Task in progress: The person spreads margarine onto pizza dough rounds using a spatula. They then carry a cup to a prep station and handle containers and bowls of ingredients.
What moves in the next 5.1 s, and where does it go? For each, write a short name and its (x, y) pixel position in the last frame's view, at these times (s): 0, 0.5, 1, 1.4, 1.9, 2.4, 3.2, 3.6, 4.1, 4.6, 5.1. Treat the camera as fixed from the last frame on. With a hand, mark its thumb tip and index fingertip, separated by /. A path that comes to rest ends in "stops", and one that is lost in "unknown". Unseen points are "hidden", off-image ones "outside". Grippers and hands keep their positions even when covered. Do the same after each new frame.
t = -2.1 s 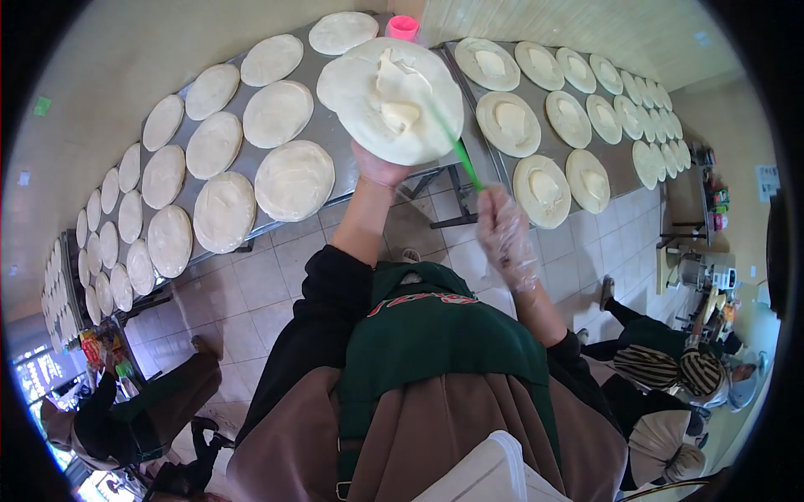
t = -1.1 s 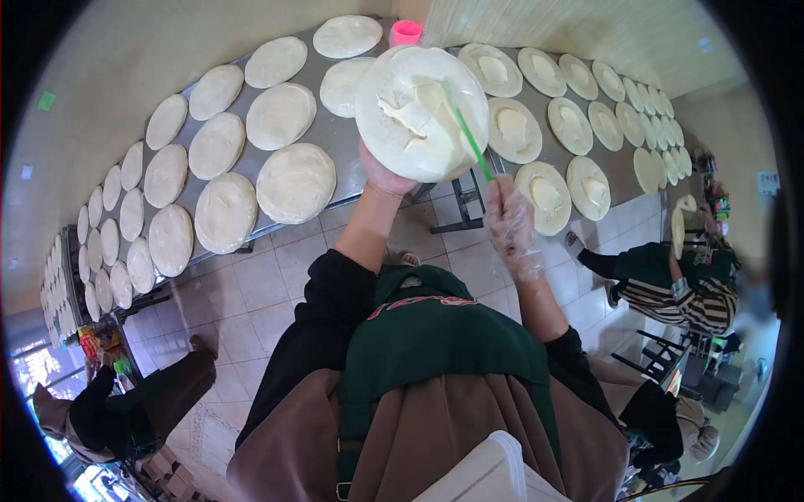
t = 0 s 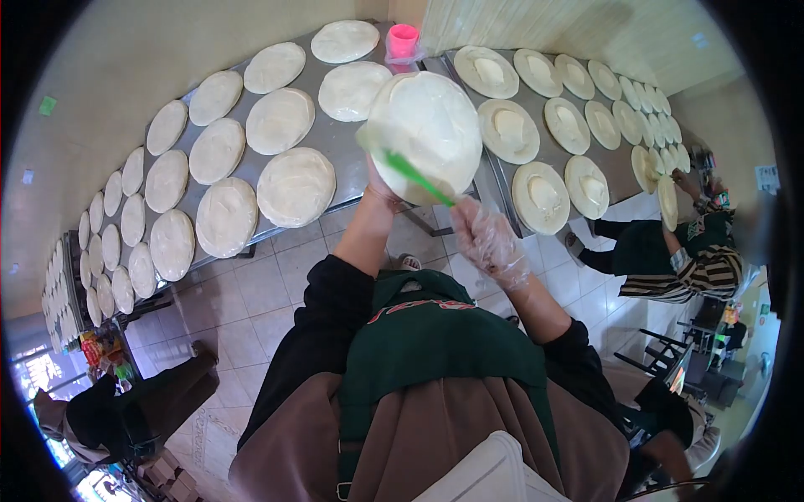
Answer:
pizza dough round with margarine: (425, 137) (431, 145) (432, 151) (434, 154) (425, 148) (431, 150) (419, 133) (404, 119) (373, 103) (388, 104) (376, 98)
green spatula: (412, 173) (398, 187) (426, 161) (415, 164) (408, 201) (423, 165) (418, 182) (422, 173) (407, 189) (430, 149) (436, 158)
left hand: (384, 125)/(413, 113) (374, 135)/(417, 116) (386, 128)/(427, 115) (390, 136)/(424, 126) (378, 134)/(409, 120) (386, 126)/(422, 120) (373, 114)/(405, 98) (356, 111)/(392, 89) (331, 110)/(366, 81) (333, 101)/(368, 79) (322, 105)/(355, 74)
right hand: (460, 207)/(462, 204) (460, 211)/(466, 209) (468, 206)/(472, 201) (478, 201)/(478, 199) (467, 220)/(474, 216) (474, 203)/(485, 203) (470, 217)/(473, 212) (469, 215)/(474, 213) (460, 227)/(461, 226) (484, 185)/(488, 184) (480, 201)/(484, 200)

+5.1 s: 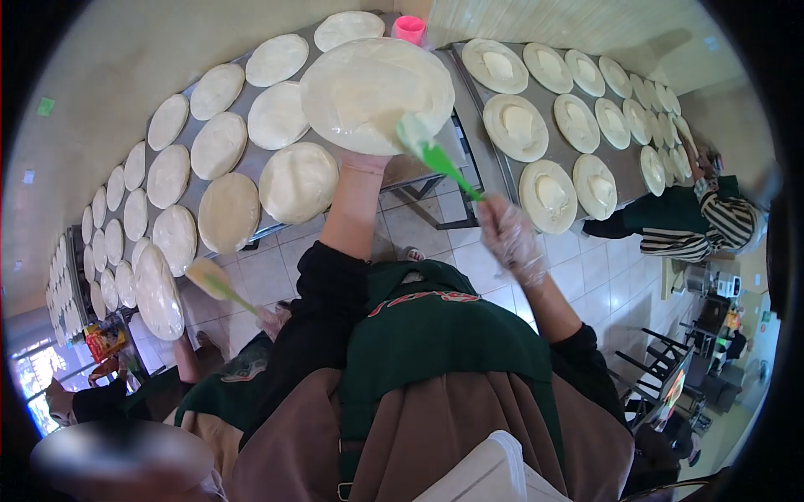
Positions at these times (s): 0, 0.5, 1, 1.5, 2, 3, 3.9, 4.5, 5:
pizza dough round with margarine: (377, 97) (359, 99) (352, 104) (352, 104) (353, 103) (357, 104) (369, 109) (396, 132) (410, 141)
green spatula: (438, 159) (415, 179) (447, 149) (417, 178) (426, 162) (385, 173) (383, 174) (461, 99) (424, 119)
left hand: (321, 105)/(355, 72) (314, 118)/(348, 80) (304, 117)/(334, 78) (303, 124)/(333, 82) (304, 118)/(341, 72) (327, 121)/(352, 87) (318, 125)/(348, 87) (356, 123)/(395, 96) (367, 128)/(407, 111)
right hand: (483, 206)/(487, 205) (460, 222)/(461, 219) (481, 206)/(480, 203) (464, 223)/(467, 219) (470, 217)/(472, 214) (440, 223)/(442, 219) (440, 219)/(441, 215) (497, 154)/(497, 164) (470, 158)/(473, 161)

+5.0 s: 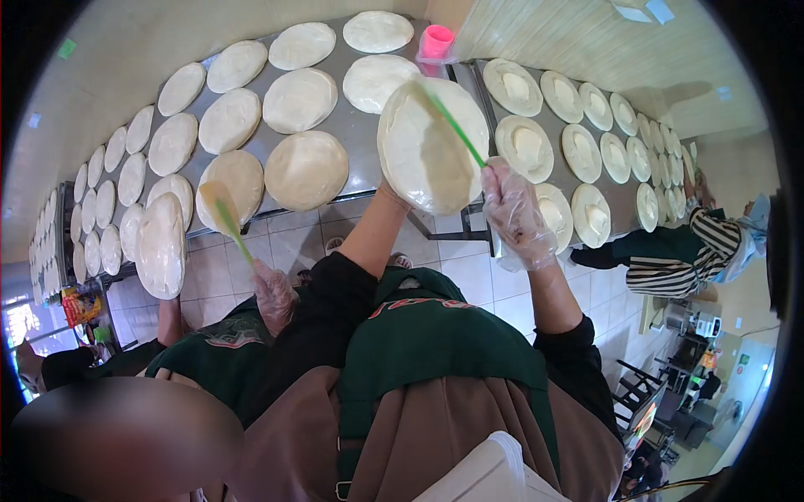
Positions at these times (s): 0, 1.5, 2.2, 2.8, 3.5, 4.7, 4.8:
pizza dough round with margarine: (432, 146) (445, 159) (435, 153) (421, 137) (441, 146) stops
green spatula: (455, 125) (434, 121) (427, 177) (513, 124) (472, 126) (453, 151) (470, 138)
left hand: (393, 126)/(434, 116) (412, 127)/(448, 122) (402, 129)/(440, 122) (396, 122)/(434, 108) (401, 126)/(436, 118) (409, 127)/(445, 118) (408, 130)/(441, 123)
right hand: (493, 170)/(494, 173) (491, 166)/(496, 165) (487, 211)/(490, 209) (527, 181)/(521, 185) (500, 174)/(500, 172) (484, 204)/(486, 201) (494, 196)/(496, 194)

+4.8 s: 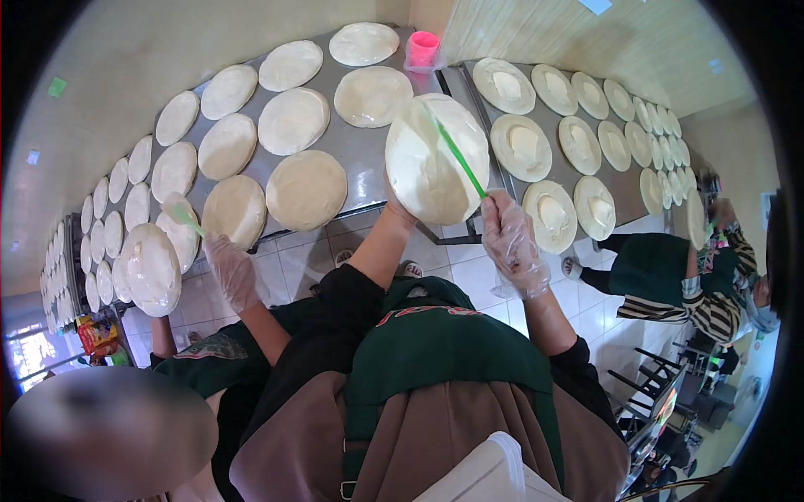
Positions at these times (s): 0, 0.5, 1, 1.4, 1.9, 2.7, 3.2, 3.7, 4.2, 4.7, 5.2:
pizza dough round with margarine: (436, 159) (438, 173) (443, 183) (438, 188) (434, 187) (421, 162) (426, 168) (435, 177) (443, 179) (446, 180) (435, 173)
green spatula: (456, 151) (469, 146) (509, 135) (513, 149) (528, 152) (467, 165) (475, 160) (469, 159) (435, 178) (421, 186) (429, 181)
left hand: (396, 146)/(430, 134) (399, 153)/(433, 139) (405, 162)/(438, 149) (400, 164)/(433, 149) (405, 161)/(437, 146) (401, 151)/(428, 135) (398, 150)/(425, 134) (405, 161)/(433, 149) (409, 158)/(441, 147) (414, 157)/(446, 145) (396, 151)/(436, 138)
right hand: (485, 207)/(486, 205) (513, 198)/(518, 191) (548, 189)/(554, 188) (548, 200)/(554, 200) (555, 205)/(559, 206) (479, 224)/(480, 213) (495, 215)/(495, 203) (499, 219)/(499, 208) (485, 230)/(485, 219) (482, 236)/(478, 225) (491, 226)/(487, 216)

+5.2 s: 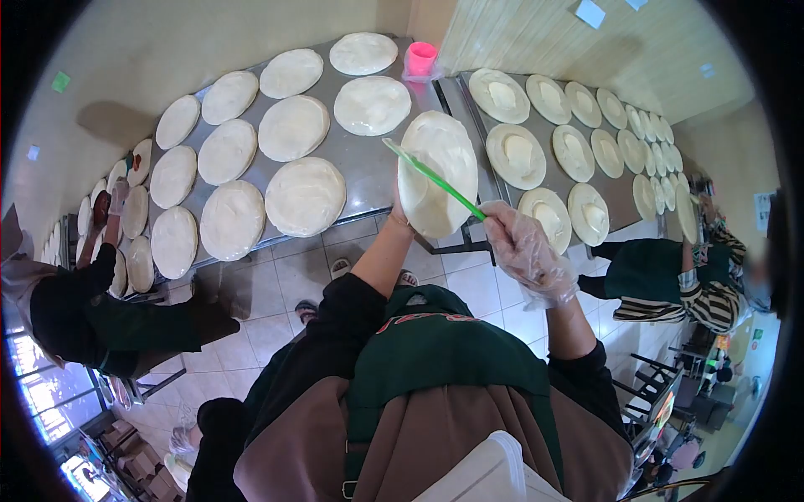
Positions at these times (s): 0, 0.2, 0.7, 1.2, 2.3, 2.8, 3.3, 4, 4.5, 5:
pizza dough round with margarine: (437, 174) (439, 174) (441, 171) (439, 175) (436, 176) (439, 181) (424, 176) (423, 163) (422, 149) (422, 149)
green spatula: (435, 177) (475, 150) (459, 157) (466, 157) (518, 138) (466, 154) (472, 173) (452, 201) (448, 198) (417, 202)
left hand: (399, 152)/(438, 140) (400, 150)/(437, 139) (398, 146)/(437, 135) (403, 152)/(436, 140) (407, 153)/(434, 141) (409, 157)/(436, 145) (394, 157)/(427, 146) (391, 139)/(422, 126) (394, 138)/(423, 121) (396, 144)/(429, 123)
right hand: (495, 219)/(491, 210) (516, 201)/(514, 193) (515, 197)/(510, 192) (514, 187)/(506, 199) (543, 186)/(538, 191) (511, 201)/(514, 196) (501, 227)/(502, 217) (495, 249)/(496, 241) (488, 252)/(488, 241) (472, 251)/(471, 240)

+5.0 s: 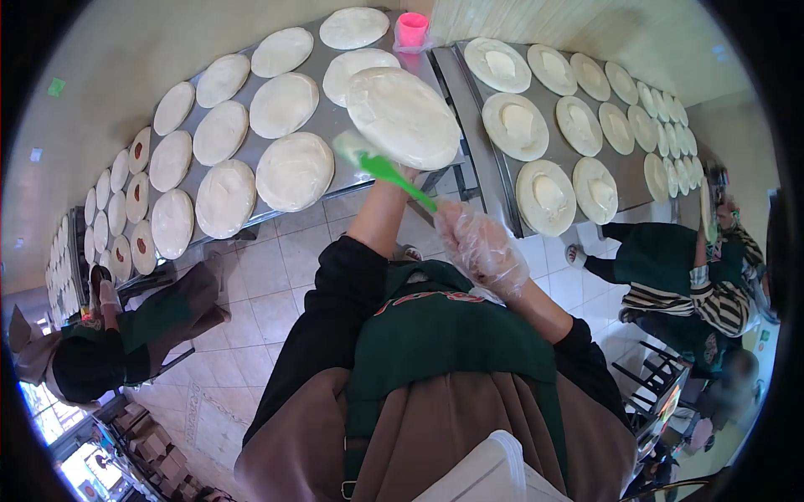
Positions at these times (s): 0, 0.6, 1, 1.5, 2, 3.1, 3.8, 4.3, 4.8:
pizza dough round with margarine: (402, 118) (398, 125) (379, 120) (383, 118) (388, 156) (388, 145) stops
green spatula: (384, 171) (439, 158) (423, 179) (459, 134) (474, 162) (500, 142) (512, 125) (514, 112) (319, 91)
pink cup: (412, 30) (412, 30) (412, 30) (412, 30) (412, 30) (412, 30) (413, 23) (446, 37) (238, 208)
left hand: (369, 113)/(406, 90) (364, 117)/(390, 97) (342, 118)/(370, 95) (343, 118)/(367, 95) (354, 149)/(376, 130) (347, 170)/(364, 172) (414, 28)/(407, 21) (457, 47)/(447, 42) (260, 217)/(243, 221)
right hand: (446, 223)/(445, 211) (484, 206)/(485, 198) (473, 214)/(475, 210) (484, 180)/(482, 174) (487, 210)/(485, 203) (508, 192)/(502, 188) (510, 164)/(503, 165) (509, 152)/(502, 152) (358, 135)/(347, 140)

